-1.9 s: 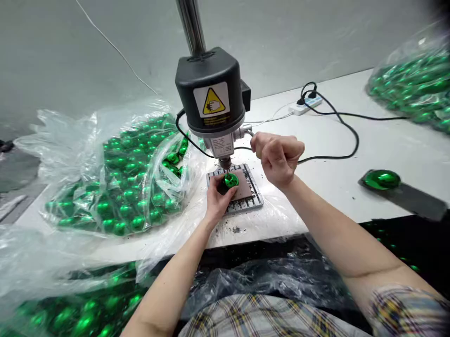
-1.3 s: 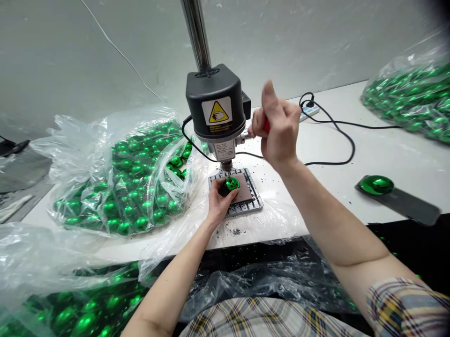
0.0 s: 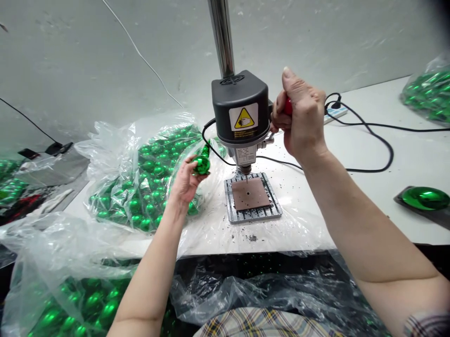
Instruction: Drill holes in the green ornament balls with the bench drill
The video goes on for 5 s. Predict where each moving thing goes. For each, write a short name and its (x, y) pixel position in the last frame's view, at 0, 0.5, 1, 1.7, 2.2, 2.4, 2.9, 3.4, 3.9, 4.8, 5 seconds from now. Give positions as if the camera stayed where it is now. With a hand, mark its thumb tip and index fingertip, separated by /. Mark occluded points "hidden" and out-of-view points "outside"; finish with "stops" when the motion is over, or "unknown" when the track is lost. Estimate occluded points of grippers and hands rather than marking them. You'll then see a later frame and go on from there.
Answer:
drill feed lever with red knob: (284, 111) (287, 111) (288, 112) (286, 150) (287, 151) (287, 115) (284, 111) (283, 110) (285, 110) (292, 125) (289, 141)
green ornament ball: (202, 166) (242, 187) (245, 188) (249, 188) (249, 188) (249, 189) hidden hidden hidden hidden hidden
green ornament ball: hidden hidden hidden hidden hidden hidden hidden (197, 166) (230, 185) (248, 188) (248, 187)
left hand: (198, 162)/(195, 157) (244, 189)/(234, 181) unknown
right hand: (287, 59)/(284, 113) (309, 44)/(284, 110) (297, 52)/(286, 112) (289, 147)/(291, 170) (291, 148)/(291, 170) (296, 59)/(286, 119) (282, 69)/(283, 110) (283, 68)/(283, 109) (301, 40)/(285, 108) (302, 75)/(290, 129) (292, 111)/(292, 149)

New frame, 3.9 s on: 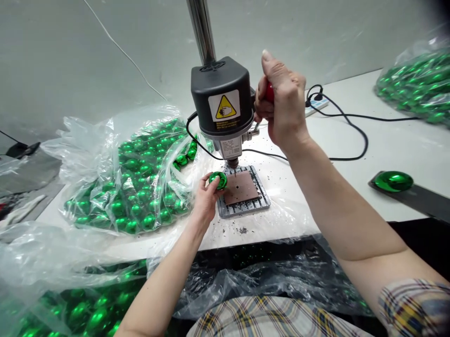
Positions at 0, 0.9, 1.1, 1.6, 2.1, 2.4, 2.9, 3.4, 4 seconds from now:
drill feed lever with red knob: (266, 99) (273, 114) (271, 132) (271, 141) (271, 110) (265, 97) stops
green ornament ball: (218, 181) (236, 183) (237, 181) (237, 182) (236, 184) (266, 268) hidden hidden hidden
green ornament ball: hidden hidden hidden hidden hidden hidden (189, 156) (186, 156) (223, 188)
left hand: (219, 178)/(214, 176) (242, 186)/(233, 176) (243, 186)/(233, 177) (244, 186)/(234, 178) (243, 187)/(232, 180) (269, 281)/(272, 270) (187, 162)/(190, 160) (183, 150)/(183, 147) (215, 181)/(221, 183)
right hand: (278, 19)/(266, 98) (281, 57)/(272, 119) (272, 99)/(275, 139) (276, 137)/(273, 161) (271, 63)/(271, 120) (262, 44)/(263, 93) (261, 52)/(261, 95) (257, 43)/(263, 93) (279, 15)/(265, 94)

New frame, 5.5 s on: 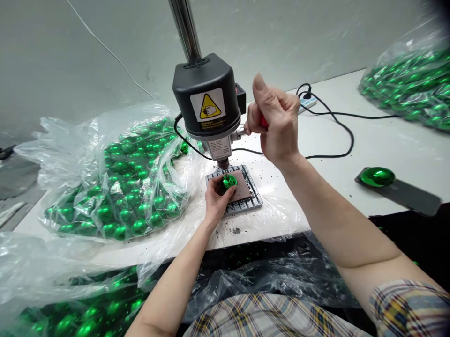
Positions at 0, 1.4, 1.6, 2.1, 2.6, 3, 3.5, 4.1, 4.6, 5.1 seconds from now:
drill feed lever with red knob: (260, 122) (251, 93) (248, 97) (247, 94) (249, 94) (251, 95) (252, 94) (259, 128) (259, 139) (257, 110)
green ornament ball: (229, 183) (258, 260) hidden hidden hidden hidden hidden hidden hidden hidden
green ornament ball: hidden hidden hidden hidden (182, 168) (218, 189) (227, 185) stops
left hand: (236, 186)/(224, 179) (259, 273)/(259, 257) (244, 278)/(248, 265) (179, 166)/(178, 164) (176, 163)/(181, 161) (221, 189)/(212, 182) (235, 185)/(224, 178) stops
right hand: (257, 69)/(261, 127) (246, 44)/(248, 92) (243, 47)/(246, 94) (243, 43)/(247, 95) (247, 27)/(248, 96) (254, 18)/(249, 95) (258, 9)/(251, 91) (254, 87)/(261, 134) (261, 133)/(263, 159) (260, 58)/(255, 116)

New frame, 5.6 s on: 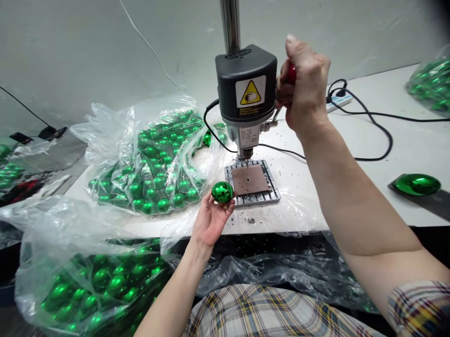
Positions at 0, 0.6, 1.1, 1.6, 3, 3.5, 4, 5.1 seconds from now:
drill feed lever with red knob: (288, 82) (288, 80) (288, 77) (301, 87) (281, 83) (278, 86) (277, 83) (281, 79)
green ornament ball: (222, 193) (234, 204) (255, 249) hidden hidden hidden hidden hidden
green ornament ball: hidden hidden hidden hidden hidden hidden (189, 162) (216, 170)
left hand: (213, 189)/(223, 187) (244, 216)/(225, 196) (257, 260)/(255, 238) (249, 288)/(246, 285) (194, 170)/(200, 164) (198, 159)/(195, 157) (194, 165)/(188, 155) (210, 160)/(215, 164)
right hand: (288, 36)/(287, 76) (301, 8)/(285, 75) (300, 14)/(286, 64) (260, 205)/(264, 202) (276, 35)/(277, 58) (275, 44)/(273, 57) (276, 43)/(274, 52) (281, 30)/(273, 45)

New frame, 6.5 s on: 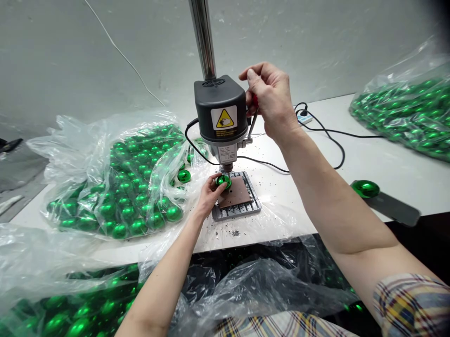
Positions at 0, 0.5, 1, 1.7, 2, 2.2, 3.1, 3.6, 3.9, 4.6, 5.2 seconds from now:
drill feed lever with red knob: (255, 109) (256, 108) (265, 128) (262, 149) (260, 155) (261, 142) (258, 120) (258, 120) (259, 120) (259, 118) (259, 116)
green ornament ball: (223, 183) (231, 187) (231, 186) (231, 188) (231, 187) (231, 187) hidden hidden hidden hidden hidden
green ornament ball: (184, 176) (184, 176) (184, 176) (184, 176) (184, 176) (184, 176) (184, 176) (186, 167) (215, 196) (216, 191) (230, 187)
left hand: (227, 183)/(222, 175) (236, 191)/(229, 181) (236, 192)/(228, 182) (237, 192)/(228, 182) (237, 192)/(228, 182) (236, 192)/(228, 183) (220, 214)/(220, 211) (193, 172)/(189, 162) (213, 190)/(215, 186) (220, 192)/(211, 182) (237, 193)/(230, 179)
right hand: (246, 69)/(242, 81) (248, 70)/(244, 77) (269, 67)/(268, 124) (267, 127)/(270, 160) (263, 152)/(269, 177) (265, 116)/(266, 154) (251, 68)/(261, 110) (253, 66)/(263, 106) (254, 71)/(267, 101) (266, 51)/(264, 105) (265, 51)/(267, 104)

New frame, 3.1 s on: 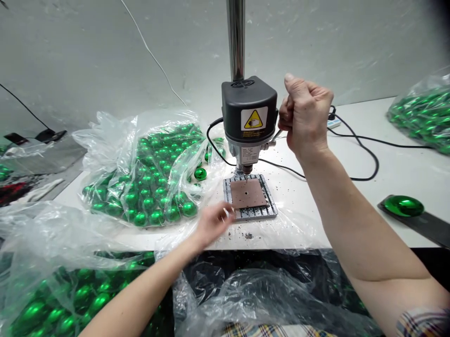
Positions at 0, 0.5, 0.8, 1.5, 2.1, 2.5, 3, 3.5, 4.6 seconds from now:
drill feed lever with red knob: (288, 120) (288, 119) (287, 120) (290, 118) (290, 115) (298, 136) (291, 153) (293, 151) (288, 124)
green ornament ball: (200, 173) (204, 164) (232, 195) (233, 190) (247, 188) (247, 187) (247, 188) (248, 187) hidden
left hand: (236, 213)/(236, 210) (211, 169)/(207, 160) (231, 189)/(232, 185) (237, 191)/(228, 180) (253, 194)/(247, 180) (254, 194)/(244, 179) (253, 194)/(245, 179) (254, 193)/(245, 179) (200, 182)/(199, 179)
right hand: (286, 65)/(293, 110) (289, 63)/(295, 105) (288, 69)/(299, 100) (308, 47)/(296, 105) (307, 47)/(299, 103) (308, 83)/(299, 135) (295, 142)/(298, 170) (301, 136)/(301, 165) (291, 78)/(300, 119)

